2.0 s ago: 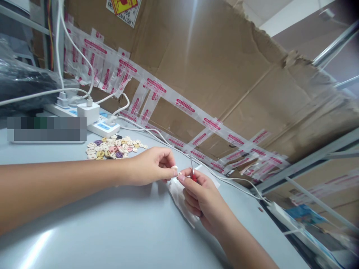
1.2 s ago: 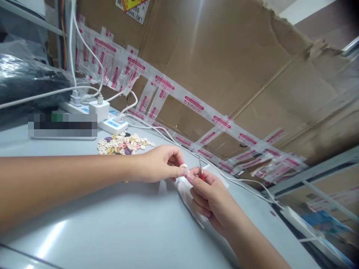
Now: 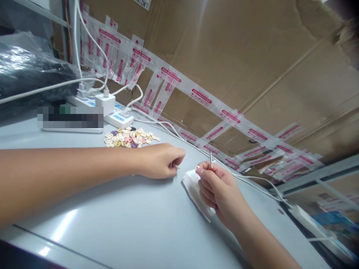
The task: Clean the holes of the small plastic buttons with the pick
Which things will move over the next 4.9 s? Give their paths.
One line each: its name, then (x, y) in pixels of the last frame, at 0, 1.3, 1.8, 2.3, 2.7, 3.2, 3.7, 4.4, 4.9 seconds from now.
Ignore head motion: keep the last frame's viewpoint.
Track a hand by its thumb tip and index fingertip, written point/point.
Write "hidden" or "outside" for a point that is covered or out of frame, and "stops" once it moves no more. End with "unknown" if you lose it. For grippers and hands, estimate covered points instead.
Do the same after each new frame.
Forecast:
left hand: (174, 171)/(175, 168) (190, 169)/(191, 163) (191, 168)/(191, 164) (195, 163)/(193, 154) (179, 172)/(182, 178) (173, 171)/(181, 172) (194, 171)/(194, 167) (195, 172)/(196, 167) (195, 171)/(199, 165)
right hand: (194, 168)/(201, 175) (192, 166)/(195, 175) (193, 167)/(195, 174) (196, 165)/(197, 172) (199, 160)/(203, 168) (194, 164)/(198, 172) (194, 163)/(199, 171) (195, 164)/(198, 167) (196, 163)/(199, 166)

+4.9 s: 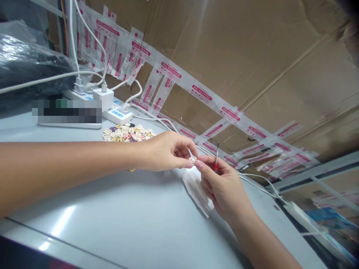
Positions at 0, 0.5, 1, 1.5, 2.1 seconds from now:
left hand: (194, 167)/(198, 161) (196, 168)/(198, 164) (196, 166)/(197, 163) (192, 167)/(196, 168) (192, 168)/(197, 169)
right hand: (195, 159)/(197, 162) (196, 162)/(200, 166) (194, 160)/(197, 163) (193, 163)/(197, 167) (192, 163)/(197, 170)

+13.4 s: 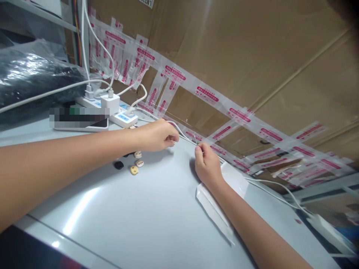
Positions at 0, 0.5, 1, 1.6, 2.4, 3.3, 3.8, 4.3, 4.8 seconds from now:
red-handled metal pick: (197, 146) (196, 147) (196, 147) (190, 146) (197, 147) (196, 149) (196, 148) (196, 147) (194, 146)
small cream plastic button: hidden hidden hidden (179, 136) (184, 145) (185, 149) (184, 150) (184, 145) (184, 144)
left hand: (172, 143)/(175, 146) (172, 145)/(173, 146) (171, 145)/(175, 147) (177, 141)/(179, 137) (185, 148)/(185, 147) (188, 152)/(187, 151) (188, 155)/(186, 152) (186, 147)/(186, 147) (184, 146)/(183, 143)
right hand: (197, 147)/(196, 153) (195, 148)/(195, 154) (195, 148)/(194, 154) (189, 149)/(189, 157) (184, 146)/(186, 152) (182, 149)/(188, 155) (182, 153)/(188, 156) (189, 150)/(189, 154) (191, 145)/(188, 155)

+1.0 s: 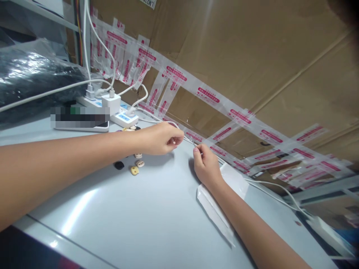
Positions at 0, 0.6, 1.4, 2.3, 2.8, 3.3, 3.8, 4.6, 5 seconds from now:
red-handled metal pick: (196, 147) (191, 147) (199, 148) (197, 149) (197, 149) (197, 147) (195, 146) (189, 150) (188, 150)
small cream plastic button: hidden (180, 137) (185, 145) (186, 149) (185, 151) (185, 146) (184, 144) (184, 136) (185, 136)
left hand: (172, 146)/(176, 148) (178, 141)/(180, 138) (186, 149)/(186, 148) (189, 153)/(188, 151) (189, 155)/(187, 152) (187, 148)/(187, 147) (185, 147)/(184, 144) (187, 139)/(185, 134) (187, 140)/(185, 137)
right hand: (195, 149)/(195, 155) (190, 149)/(190, 157) (185, 146)/(186, 152) (183, 149)/(188, 155) (183, 153)/(189, 157) (190, 151)/(190, 155) (192, 145)/(188, 156) (187, 150)/(181, 161) (186, 149)/(180, 163)

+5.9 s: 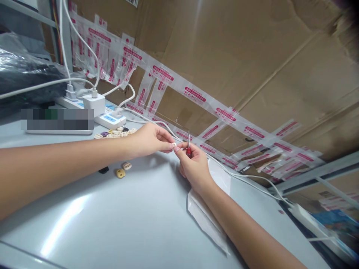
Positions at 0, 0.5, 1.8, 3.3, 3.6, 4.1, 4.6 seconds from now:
red-handled metal pick: (189, 149) (187, 149) (174, 151) (185, 152) stops
left hand: (176, 148)/(176, 146) (175, 146)/(176, 144) (171, 143)/(171, 144) (171, 148)/(169, 151) (170, 150)/(168, 153) (170, 149)/(167, 153) (167, 149)/(168, 150)
right hand: (175, 146)/(177, 151) (176, 149)/(177, 155) (172, 152)/(174, 169) (172, 149)/(173, 153) stops

